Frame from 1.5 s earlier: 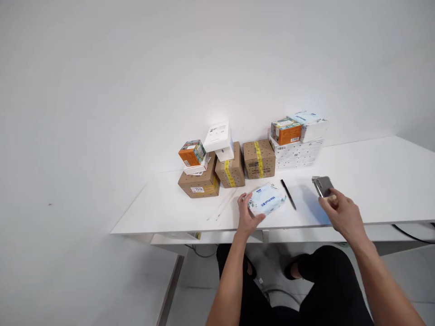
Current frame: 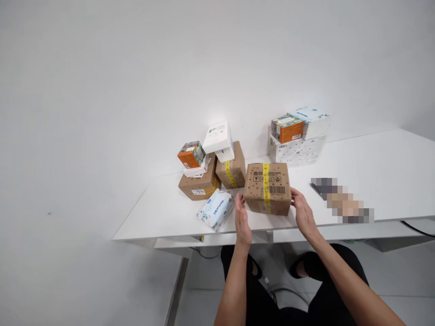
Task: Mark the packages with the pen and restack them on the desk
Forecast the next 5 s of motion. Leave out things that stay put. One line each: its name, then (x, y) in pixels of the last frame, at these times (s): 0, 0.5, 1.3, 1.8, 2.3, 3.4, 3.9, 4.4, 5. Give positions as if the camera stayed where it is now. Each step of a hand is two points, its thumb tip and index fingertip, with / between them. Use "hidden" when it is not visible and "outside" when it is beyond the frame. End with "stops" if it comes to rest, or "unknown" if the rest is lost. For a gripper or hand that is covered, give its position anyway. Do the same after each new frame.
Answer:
dotted cardboard box with yellow tape: (268, 187) (270, 196) (272, 213) (272, 224) (265, 213) (266, 205) (269, 202) stops
black pen: (292, 193) (292, 193) (292, 193) (292, 193) (292, 193) (292, 193) (292, 191) (319, 177) (287, 167)
left hand: (241, 210)/(237, 196) (235, 222)/(244, 220) (247, 234)/(248, 232) (246, 237)/(245, 229) (247, 235)/(242, 222) (287, 229)/(286, 210) (289, 223)/(289, 206) (289, 220)/(289, 205) (291, 217)/(287, 203)

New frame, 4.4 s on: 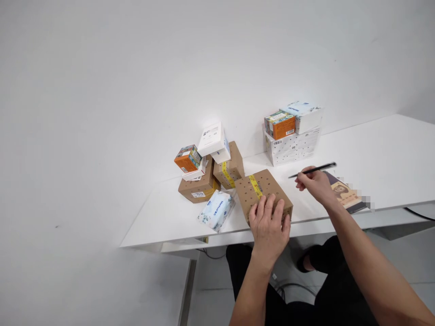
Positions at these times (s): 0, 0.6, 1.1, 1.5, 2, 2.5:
black pen: (313, 170) (279, 164) (274, 165) (273, 165) (292, 172) (288, 186)
right hand: (297, 175)/(300, 177) (263, 170)/(264, 173) (262, 171)/(264, 176) (262, 171)/(263, 176) (284, 175)/(286, 182) (304, 186)/(311, 181)

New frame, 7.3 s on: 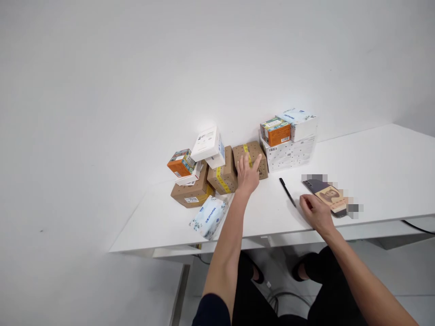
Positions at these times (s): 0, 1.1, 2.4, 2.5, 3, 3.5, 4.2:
small white and blue tissue pack: (208, 216) (244, 152) (239, 145) stops
small orange patterned box: (275, 131) (275, 131) (273, 130) (272, 133) (262, 214) (254, 219) (250, 213)
left hand: (256, 172)/(260, 156) (233, 156)/(235, 154) (270, 145)/(272, 127) (269, 146)/(270, 129) (253, 233)/(260, 222) (262, 233)/(241, 218) (260, 226)/(232, 212)

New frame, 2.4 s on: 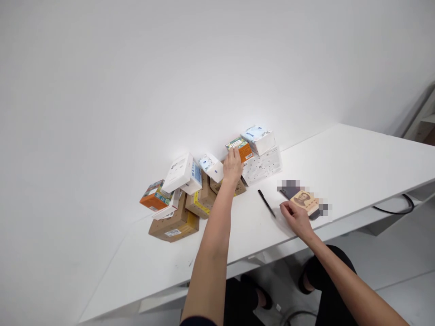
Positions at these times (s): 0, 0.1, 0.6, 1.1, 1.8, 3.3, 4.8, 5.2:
small orange patterned box: (240, 149) (238, 152) (242, 235) (234, 243) (232, 236) (238, 227) (240, 226) (238, 218)
left hand: (240, 162)/(238, 146) (239, 164)/(236, 149) (237, 258)/(240, 245) (245, 256)/(221, 244) (244, 249)/(213, 239) (222, 235)/(222, 223) (236, 249)/(226, 228) (243, 237)/(223, 219)
right hand: (281, 206)/(281, 211) (281, 206)/(282, 211) (282, 207)/(283, 211) (282, 208)/(282, 211) (282, 208)/(283, 211) (247, 236)/(249, 230) (255, 227)/(251, 221) (255, 223)/(250, 217)

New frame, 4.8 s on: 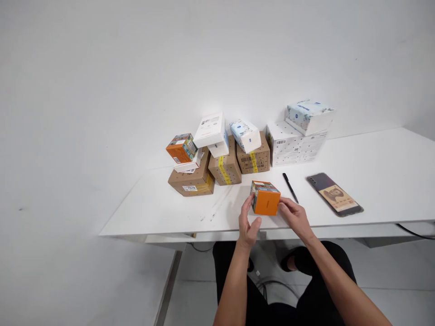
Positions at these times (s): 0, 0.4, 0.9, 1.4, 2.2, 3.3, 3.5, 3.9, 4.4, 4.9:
black pen: (290, 187) (290, 187) (290, 187) (290, 187) (309, 172) (276, 176) (276, 175) (301, 172) (284, 188) (280, 192)
small orange patterned box: (265, 198) (262, 192) (262, 190) (267, 195) (267, 192) (264, 192) (264, 192) (267, 193) (265, 193) (261, 191)
left hand: (259, 218)/(250, 197) (263, 210)/(246, 188) (262, 203)/(250, 181) (255, 199)/(255, 194) (270, 207)/(266, 196) (269, 206)/(264, 194) (269, 206)/(265, 194) (268, 206)/(264, 194) (263, 205)/(258, 194) (269, 204)/(259, 190)
right hand: (280, 205)/(274, 198) (281, 201)/(274, 194) (277, 203)/(272, 193) (284, 202)/(279, 202) (294, 178)/(297, 182) (264, 183)/(264, 186) (264, 183)/(264, 186) (284, 174)/(283, 179) (283, 193)/(287, 192) (296, 187)/(296, 194)

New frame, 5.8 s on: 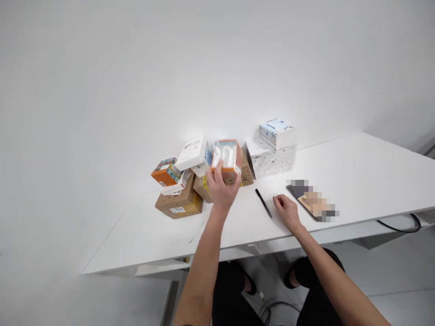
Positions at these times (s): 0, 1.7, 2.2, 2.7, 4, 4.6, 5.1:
smartphone: (311, 201) (237, 236) (238, 231) (257, 219) (322, 201) stops
small orange patterned box: (226, 158) hidden hidden hidden (210, 138) (216, 138) (216, 138)
right hand: (275, 198)/(275, 203) (245, 223)/(226, 225) (246, 219)/(228, 218) (263, 208)/(248, 208) (278, 207)/(279, 210) (281, 205)/(281, 211) (282, 205)/(281, 210)

